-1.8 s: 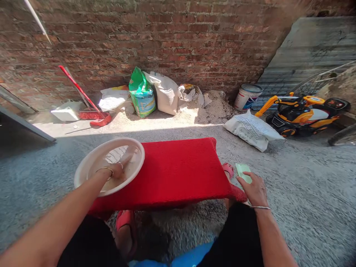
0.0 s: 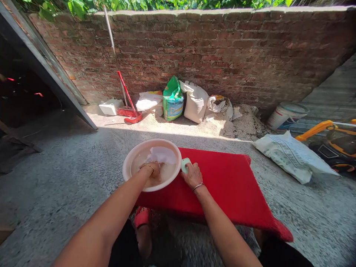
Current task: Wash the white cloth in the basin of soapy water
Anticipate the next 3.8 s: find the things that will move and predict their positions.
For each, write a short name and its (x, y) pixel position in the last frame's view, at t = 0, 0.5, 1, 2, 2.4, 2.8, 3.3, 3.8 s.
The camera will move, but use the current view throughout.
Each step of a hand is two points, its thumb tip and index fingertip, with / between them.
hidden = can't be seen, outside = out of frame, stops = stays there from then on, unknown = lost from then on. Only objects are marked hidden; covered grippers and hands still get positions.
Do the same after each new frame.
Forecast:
light green scrub brush: (186, 165) (275, 184) (193, 150) (275, 178) (303, 208) (285, 182) (193, 149) (183, 143)
right hand: (182, 172)/(186, 167) (266, 187)/(275, 186) (192, 155)/(193, 151) (271, 178)/(273, 180) (299, 208)/(304, 207) (278, 185)/(280, 180) (193, 151)/(193, 149) (182, 144)/(182, 143)

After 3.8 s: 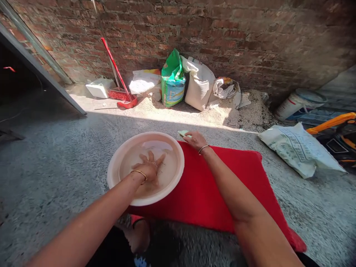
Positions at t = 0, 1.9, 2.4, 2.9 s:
light green scrub brush: (185, 135) (281, 163) (252, 198) (247, 202)
right hand: (184, 137)/(184, 135) (274, 164)/(281, 163) (248, 203)/(250, 195) (241, 209)/(244, 199)

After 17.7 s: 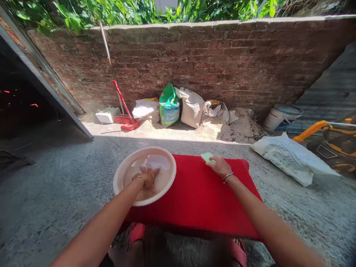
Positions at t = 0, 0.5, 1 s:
right hand: (207, 163)/(210, 159) (209, 167)/(210, 162) (212, 153)/(214, 153)

